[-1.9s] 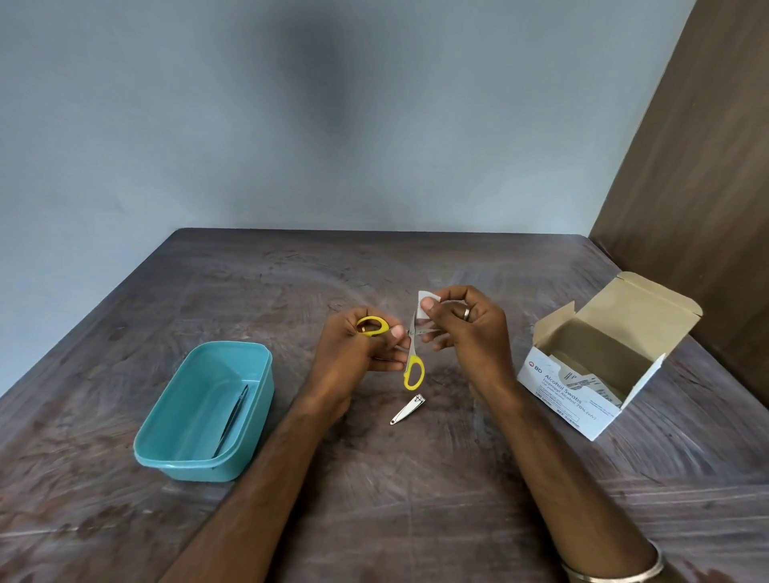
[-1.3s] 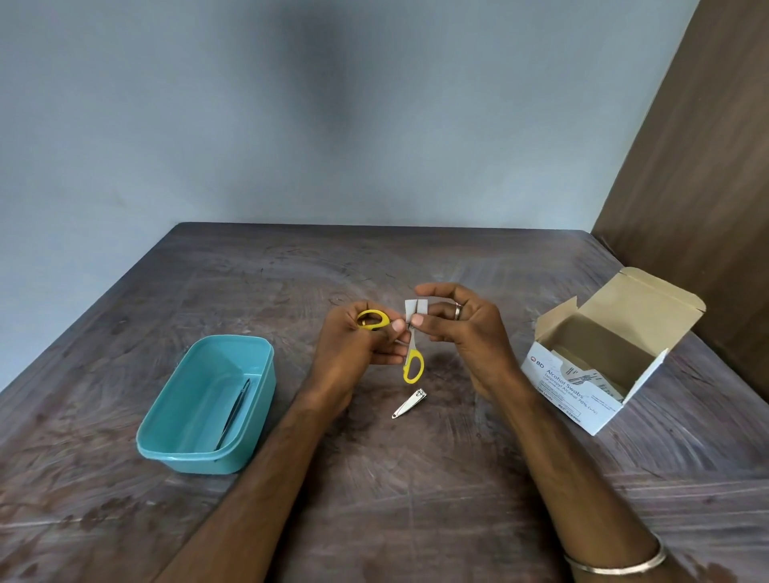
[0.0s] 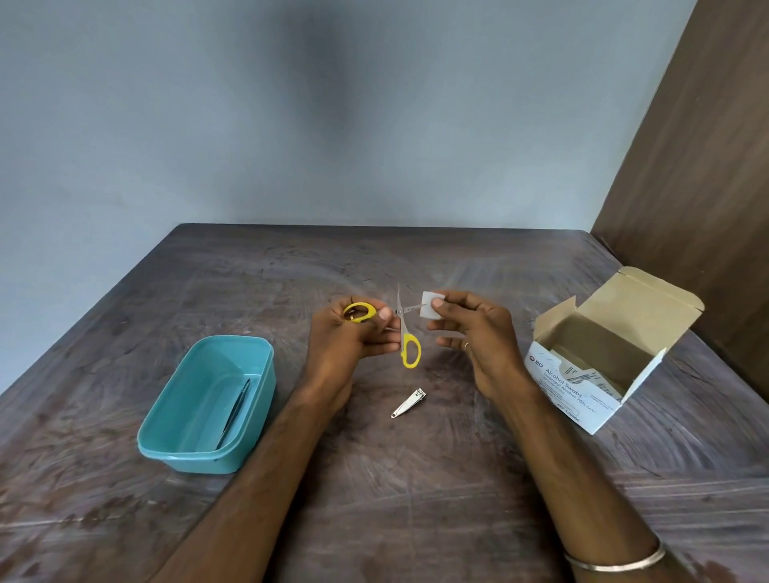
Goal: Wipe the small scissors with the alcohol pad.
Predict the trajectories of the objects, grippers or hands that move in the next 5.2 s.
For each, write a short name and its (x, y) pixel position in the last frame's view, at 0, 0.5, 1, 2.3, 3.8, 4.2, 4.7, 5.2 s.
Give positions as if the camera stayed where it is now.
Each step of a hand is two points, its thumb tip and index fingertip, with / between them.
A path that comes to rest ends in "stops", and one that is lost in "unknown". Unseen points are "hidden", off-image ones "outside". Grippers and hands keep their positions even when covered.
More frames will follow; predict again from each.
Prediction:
white alcohol pad: (431, 304) (423, 304) (437, 297) (407, 327) (409, 323) (411, 313) (407, 319) (407, 321)
right hand: (434, 302)/(431, 295) (428, 310)/(421, 294) (438, 299)/(439, 287) (405, 327)/(420, 310) (410, 324)/(435, 308) (413, 313)/(418, 305) (403, 319)/(422, 302) (405, 325)/(422, 294)

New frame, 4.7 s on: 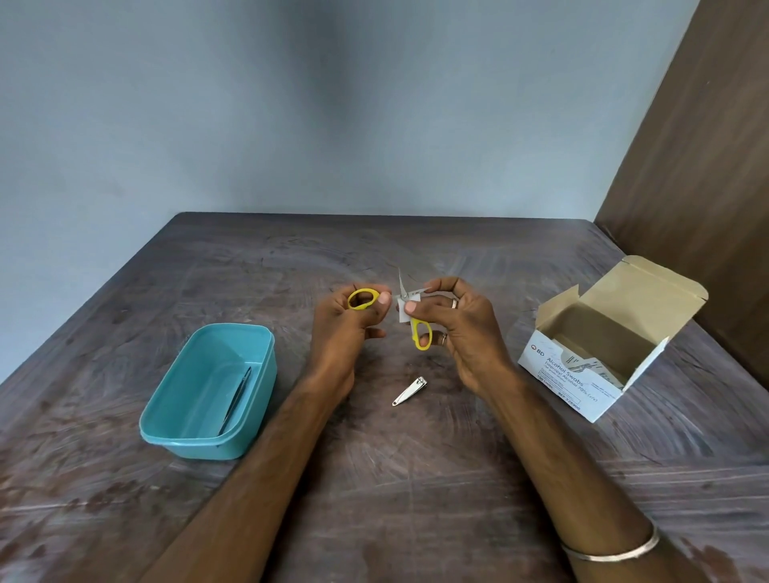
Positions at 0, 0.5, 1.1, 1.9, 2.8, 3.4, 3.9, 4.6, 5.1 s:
small yellow-handled scissors: (399, 301) (398, 300) (401, 313) (394, 306) (410, 314) (399, 299) stops
left hand: (387, 295)/(387, 293) (384, 293)/(385, 292) (395, 297)/(393, 314) (383, 296)/(385, 309) (394, 297)/(393, 313) (379, 290)/(384, 299) (389, 294)/(392, 304) stops
right hand: (405, 307)/(423, 291) (407, 313)/(423, 283) (411, 309)/(429, 281) (402, 313)/(403, 305) (404, 306)/(427, 295) (411, 305)/(428, 296) (413, 303)/(422, 301) (404, 307)/(404, 304) (405, 313)/(414, 296)

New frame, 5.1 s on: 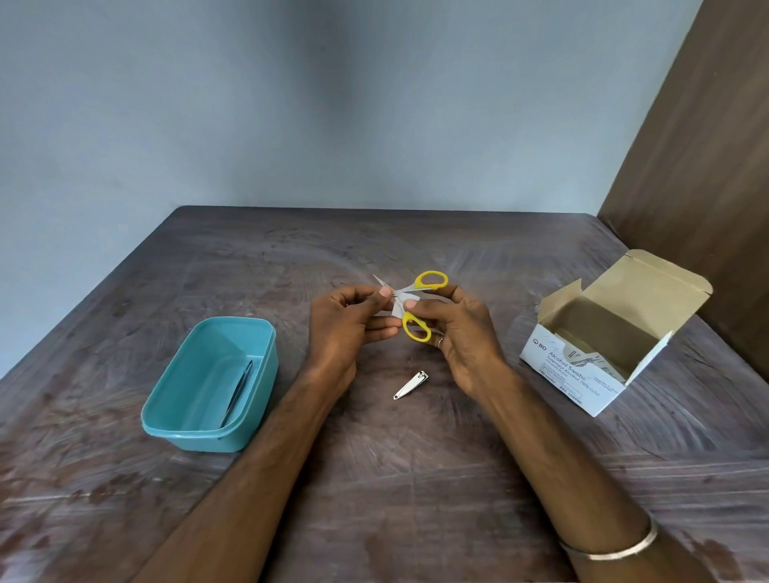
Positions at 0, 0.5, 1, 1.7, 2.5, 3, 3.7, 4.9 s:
small yellow-handled scissors: (405, 297) (395, 294) (399, 300) (396, 297) (394, 293) (401, 286) (427, 304) (412, 294)
white alcohol pad: (404, 305) (409, 308) (413, 316) (412, 315) (408, 309) (427, 303) (460, 288) (449, 277)
left hand: (389, 288)/(391, 297) (379, 286)/(380, 292) (383, 291)/(386, 297) (378, 290)/(381, 297) (375, 284)/(377, 294) (385, 282)/(388, 296) (418, 321)/(416, 328) (407, 314)/(411, 315)
right hand: (407, 307)/(415, 289) (426, 288)/(423, 289) (405, 310)/(422, 285) (405, 308)/(435, 280) (400, 317)/(400, 294) (416, 304)/(426, 286) (452, 293)/(470, 274) (448, 282)/(444, 275)

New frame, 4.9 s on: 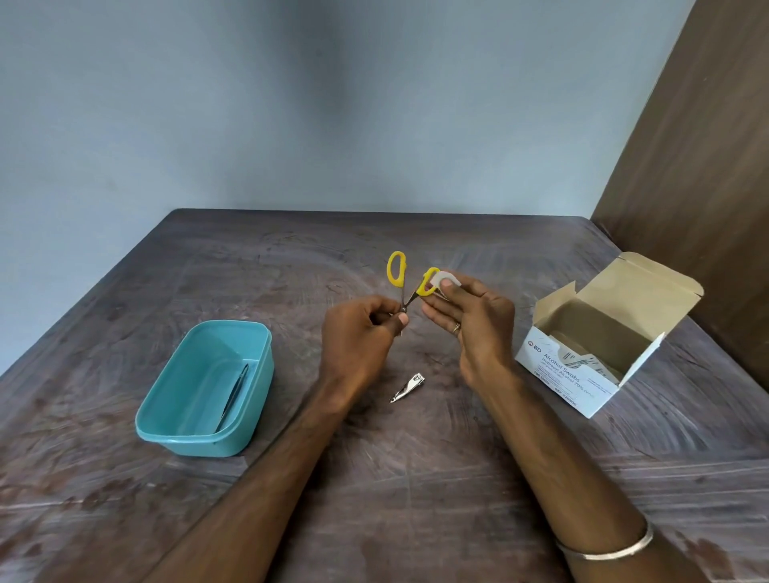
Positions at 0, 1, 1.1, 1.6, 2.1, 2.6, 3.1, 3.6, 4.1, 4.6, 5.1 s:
small yellow-handled scissors: (407, 297) (404, 303) (405, 304) (407, 313) (407, 318) (391, 320) (394, 296) (396, 292) (405, 295) (396, 288) (401, 294)
white alcohol pad: (445, 280) (443, 282) (444, 280) (440, 275) (420, 296) (418, 313) (421, 308) (429, 281) (421, 275) (432, 269) (413, 295)
left hand: (403, 316)/(407, 318) (398, 319)/(398, 310) (398, 321)/(399, 309) (395, 324)/(403, 314) (391, 329)/(399, 325) (371, 317)/(381, 316) (378, 298)/(384, 289) (390, 308)/(391, 312) (404, 318)/(410, 322) (404, 306)/(402, 311) (404, 308)/(405, 309)
right hand: (443, 285)/(440, 278) (440, 283)/(431, 274) (443, 281)/(432, 273) (442, 274)/(438, 270) (422, 294)/(414, 288) (412, 315)/(405, 307) (413, 296)/(416, 312) (437, 270)/(418, 285) (421, 285)/(416, 274) (433, 276)/(433, 273) (406, 293)/(413, 303)

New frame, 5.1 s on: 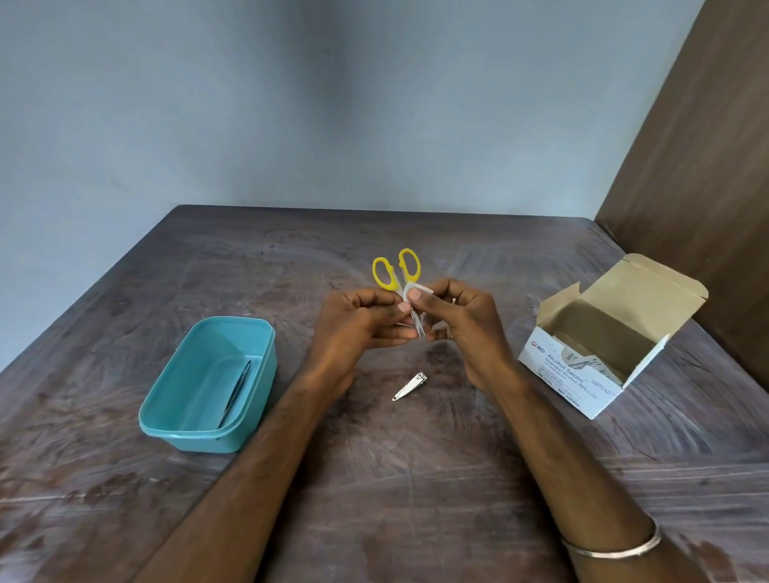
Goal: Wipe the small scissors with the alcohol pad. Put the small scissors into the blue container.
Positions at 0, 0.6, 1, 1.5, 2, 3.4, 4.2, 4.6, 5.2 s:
small yellow-handled scissors: (405, 292) (389, 290) (386, 287) (383, 298) (391, 289) (407, 296) (209, 355) (225, 398) (220, 398)
white alcohol pad: (417, 293) (409, 304) (409, 313) (411, 317) (430, 292) (444, 271) (438, 282) stops
left hand: (408, 307)/(409, 307) (385, 276)/(393, 300) (376, 275)/(387, 300) (354, 273)/(365, 278) (366, 281)/(355, 260) (406, 308)/(394, 300) (211, 360)/(179, 382) (223, 393)/(179, 402) (209, 350)/(187, 366)
right hand: (410, 292)/(417, 301) (406, 304)/(407, 303) (403, 312)/(403, 304) (409, 316)/(400, 305) (427, 290)/(427, 281) (445, 272)/(446, 263) (437, 280)/(437, 270) stops

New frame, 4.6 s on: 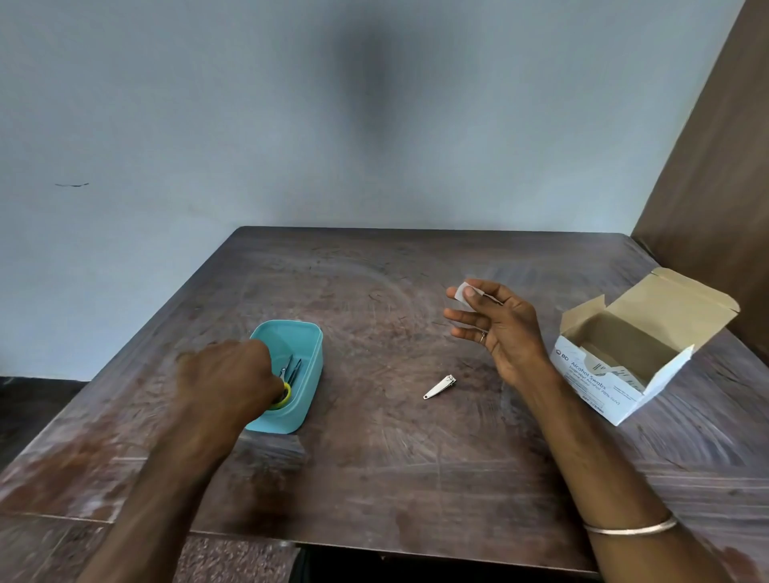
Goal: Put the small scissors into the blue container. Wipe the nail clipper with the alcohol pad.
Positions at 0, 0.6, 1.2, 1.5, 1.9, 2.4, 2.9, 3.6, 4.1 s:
white alcohol pad: (465, 293) (469, 293) (471, 295) (471, 304) (468, 303) (448, 320) (447, 323) (452, 316) (463, 309)
silver nail clipper: (440, 386) (440, 386) (440, 386) (449, 379) (430, 323) (418, 317) (419, 317) (425, 314) (437, 311)
left hand: (280, 383)/(247, 387) (271, 346)/(255, 358) (454, 376)/(426, 370) (451, 376)/(439, 371) (441, 327)/(441, 321) (421, 320)/(422, 311) (422, 317)/(421, 314) (413, 315)/(421, 320) (424, 307)/(430, 305)
right hand: (465, 290)/(465, 284) (468, 288)/(466, 283) (469, 293)/(466, 289) (470, 298)/(473, 287) (466, 300)/(458, 291) (430, 319)/(429, 310) (422, 328)/(427, 317) (430, 323)/(433, 313) (441, 305)/(444, 302)

